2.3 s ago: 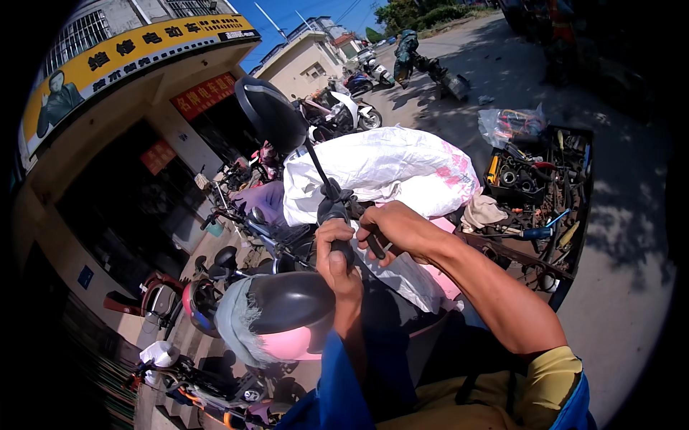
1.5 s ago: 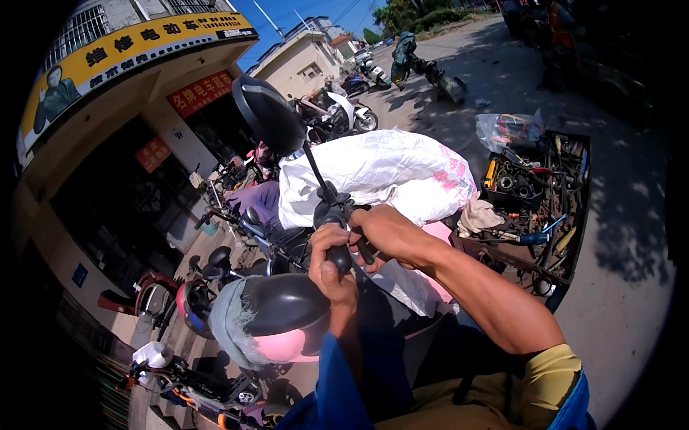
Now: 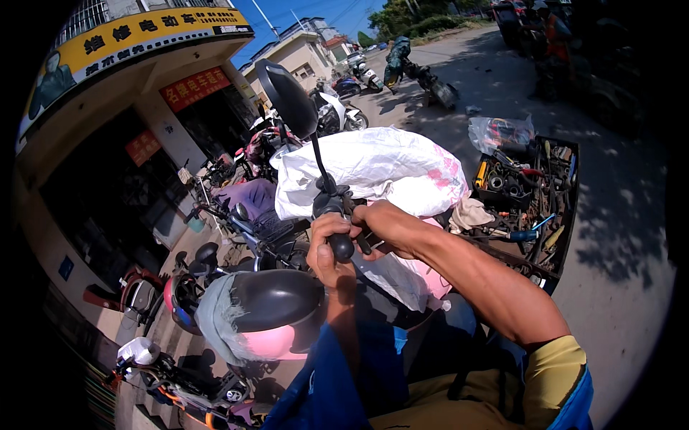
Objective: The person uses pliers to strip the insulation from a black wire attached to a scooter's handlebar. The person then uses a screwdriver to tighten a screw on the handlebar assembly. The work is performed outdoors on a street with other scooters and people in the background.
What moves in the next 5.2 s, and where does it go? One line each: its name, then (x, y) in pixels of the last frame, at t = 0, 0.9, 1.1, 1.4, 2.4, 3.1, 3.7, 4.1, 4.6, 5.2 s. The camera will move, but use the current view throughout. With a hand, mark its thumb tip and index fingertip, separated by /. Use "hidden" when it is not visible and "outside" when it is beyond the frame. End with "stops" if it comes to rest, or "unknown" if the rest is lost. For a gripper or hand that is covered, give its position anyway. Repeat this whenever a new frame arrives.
dark needle-nose pliers: (356, 229) (363, 228) (360, 228) (358, 228) (344, 212) (350, 213) (348, 214) (365, 210) (353, 221) (367, 221)
left hand: (321, 247)/(346, 228) (314, 251)/(331, 227) (312, 250)/(317, 236) (333, 241)/(339, 232) (317, 238)/(335, 229) (320, 236)/(337, 228) (316, 238)/(335, 229) (331, 235)/(350, 226) (312, 241)/(334, 231) (316, 240)/(337, 229)
right hand: (355, 216)/(355, 234) (361, 217)/(363, 239) (356, 219)/(357, 242) (354, 229)/(354, 237) (338, 225)/(343, 232) (347, 230)/(348, 229) (343, 235)/(351, 237) (361, 232)/(367, 233) (353, 230)/(347, 238) (372, 209)/(371, 227)

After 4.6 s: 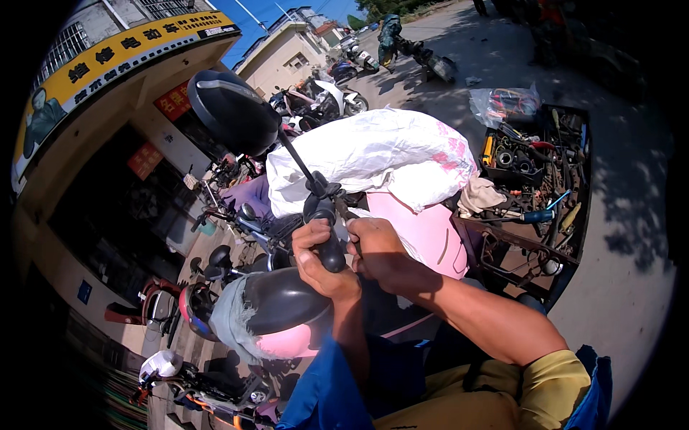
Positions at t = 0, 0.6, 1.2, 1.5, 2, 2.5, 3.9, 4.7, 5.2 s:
dark needle-nose pliers: (349, 221) (361, 222) (365, 224) (365, 224) (352, 225) (354, 229) (388, 235) (368, 230) (370, 225)
left hand: (302, 253)/(327, 237) (307, 251)/(329, 235) (306, 244)/(330, 231) (304, 249)/(328, 231) (302, 249)/(325, 236) (302, 251)/(324, 238) (318, 254)/(330, 230) (308, 270)/(329, 236) (301, 261)/(327, 239)
right hand: (349, 232)/(345, 240) (365, 209)/(366, 229) (363, 234)/(361, 253) (370, 236)/(361, 256) (370, 229)/(358, 240) (368, 235)/(359, 242) (387, 268)/(391, 261) (386, 265)/(380, 262) (379, 243)/(373, 247)

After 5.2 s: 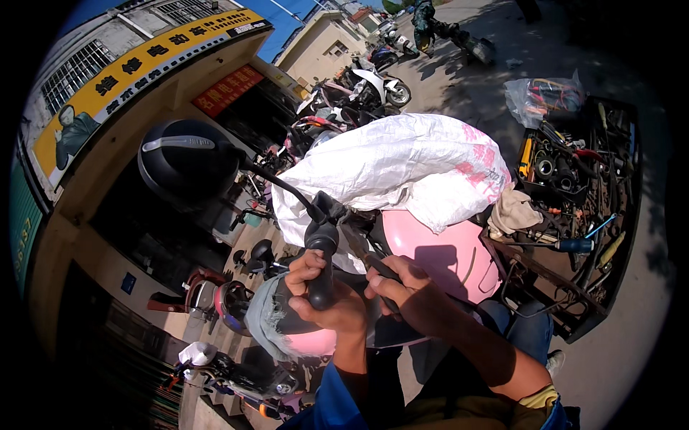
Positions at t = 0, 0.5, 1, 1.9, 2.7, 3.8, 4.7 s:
dark needle-nose pliers: (369, 260) (365, 259) (360, 257) (358, 256) (353, 258) (347, 248) (344, 241)
left hand: (287, 300)/(317, 277) (292, 297)/(317, 276) (293, 302)/(318, 277) (296, 294)/(321, 275) (312, 306)/(323, 279) (344, 247)/(350, 251) (342, 251)/(353, 248)
right hand: (375, 282)/(372, 282) (359, 266)/(365, 270) (357, 266)/(363, 277) (353, 268)/(361, 277) (354, 271)/(361, 284) (343, 267)/(352, 286) (342, 253)/(364, 257)

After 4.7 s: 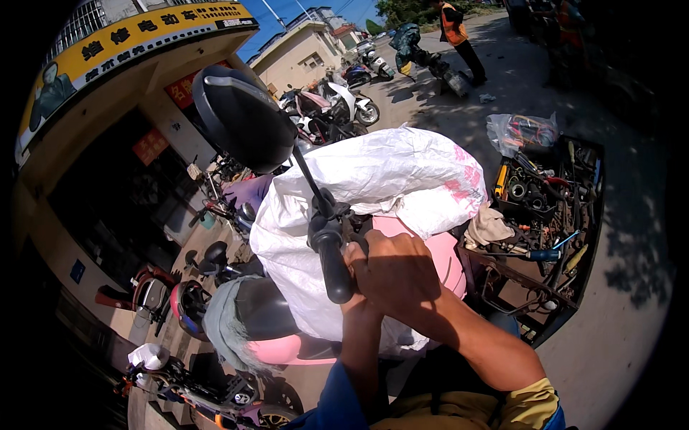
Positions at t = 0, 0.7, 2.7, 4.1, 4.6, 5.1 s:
dark needle-nose pliers: (355, 238) (361, 241) (363, 264) (361, 261) (361, 257) (359, 249)
left hand: (341, 251)/(352, 248) (350, 257)/(365, 246) (346, 251)/(361, 262) (350, 246)/(357, 251) (357, 247)/(357, 250) (346, 247)/(353, 241)
right hand: (355, 248)/(372, 255) (362, 246)/(378, 251) (366, 264)/(374, 279) (363, 246)/(359, 264) (359, 239)/(354, 257) (354, 230)/(350, 250)

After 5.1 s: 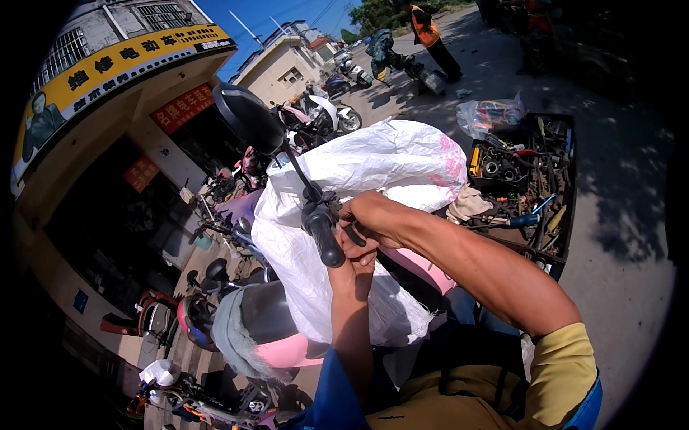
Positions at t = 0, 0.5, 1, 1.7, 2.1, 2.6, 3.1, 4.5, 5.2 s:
left hand: (338, 228)/(343, 222) (334, 228)/(344, 224) (341, 249)/(315, 239) (350, 245)/(315, 232) (348, 242)/(317, 231) (353, 245)/(318, 235) (351, 246)/(315, 235) (348, 228)/(319, 220) (350, 226)/(318, 220)
right hand: (343, 211)/(341, 228) (346, 216)/(345, 233) (356, 218)/(356, 233) (348, 215)/(351, 230) (342, 215)/(349, 228) (338, 219)/(342, 234) (344, 211)/(346, 227) (357, 227)/(350, 242) (353, 223)/(354, 237)

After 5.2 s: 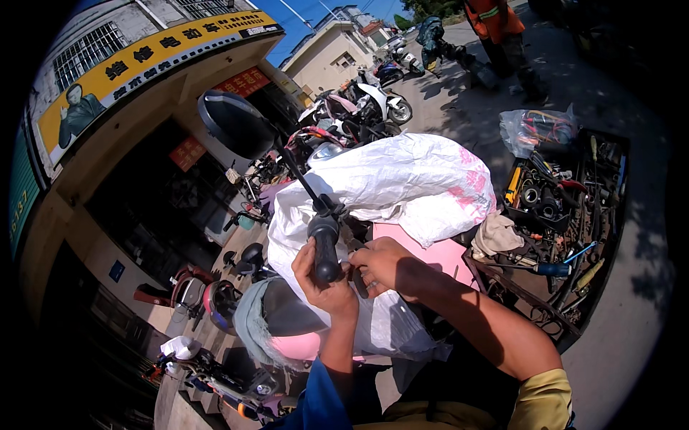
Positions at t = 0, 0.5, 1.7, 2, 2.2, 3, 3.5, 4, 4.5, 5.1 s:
dark needle-nose pliers: (355, 266) (364, 263) (365, 255) (361, 255) (358, 255) (348, 246) (348, 244) (349, 237) (353, 251) (398, 235)
left hand: (346, 258)/(311, 250) (345, 259)/(309, 251) (355, 267)/(314, 243) (355, 270)/(315, 244) (351, 274)/(313, 247) (346, 270)/(316, 251) (349, 275)/(314, 251) (352, 278)/(313, 250) (351, 277)/(312, 252) (353, 282)/(315, 250)
right hand: (349, 256)/(351, 268) (362, 265)/(359, 279) (365, 266)/(367, 282) (360, 262)/(365, 281) (351, 255)/(359, 276) (344, 262)/(359, 270) (345, 243)/(354, 251) (347, 228)/(350, 245) (354, 265)/(356, 276) (406, 272)/(402, 264)

